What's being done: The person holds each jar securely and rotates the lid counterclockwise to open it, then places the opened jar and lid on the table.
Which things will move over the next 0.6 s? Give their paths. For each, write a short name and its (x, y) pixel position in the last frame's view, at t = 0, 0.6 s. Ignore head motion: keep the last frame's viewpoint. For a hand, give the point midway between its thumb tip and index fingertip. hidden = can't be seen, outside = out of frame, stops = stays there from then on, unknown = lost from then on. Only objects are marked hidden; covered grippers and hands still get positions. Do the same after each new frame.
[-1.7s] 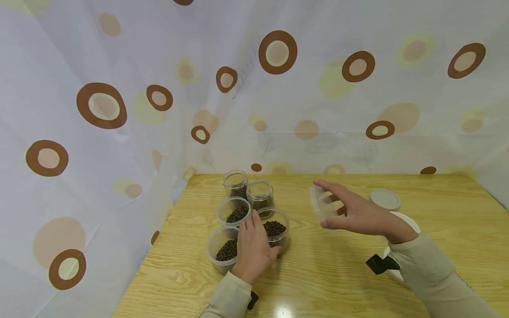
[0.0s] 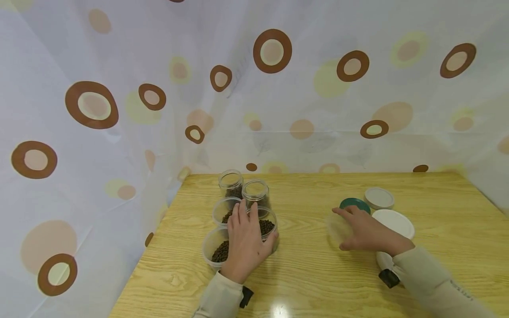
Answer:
clear plastic lid: (340, 231) (347, 240)
right hand: (337, 224) (344, 238)

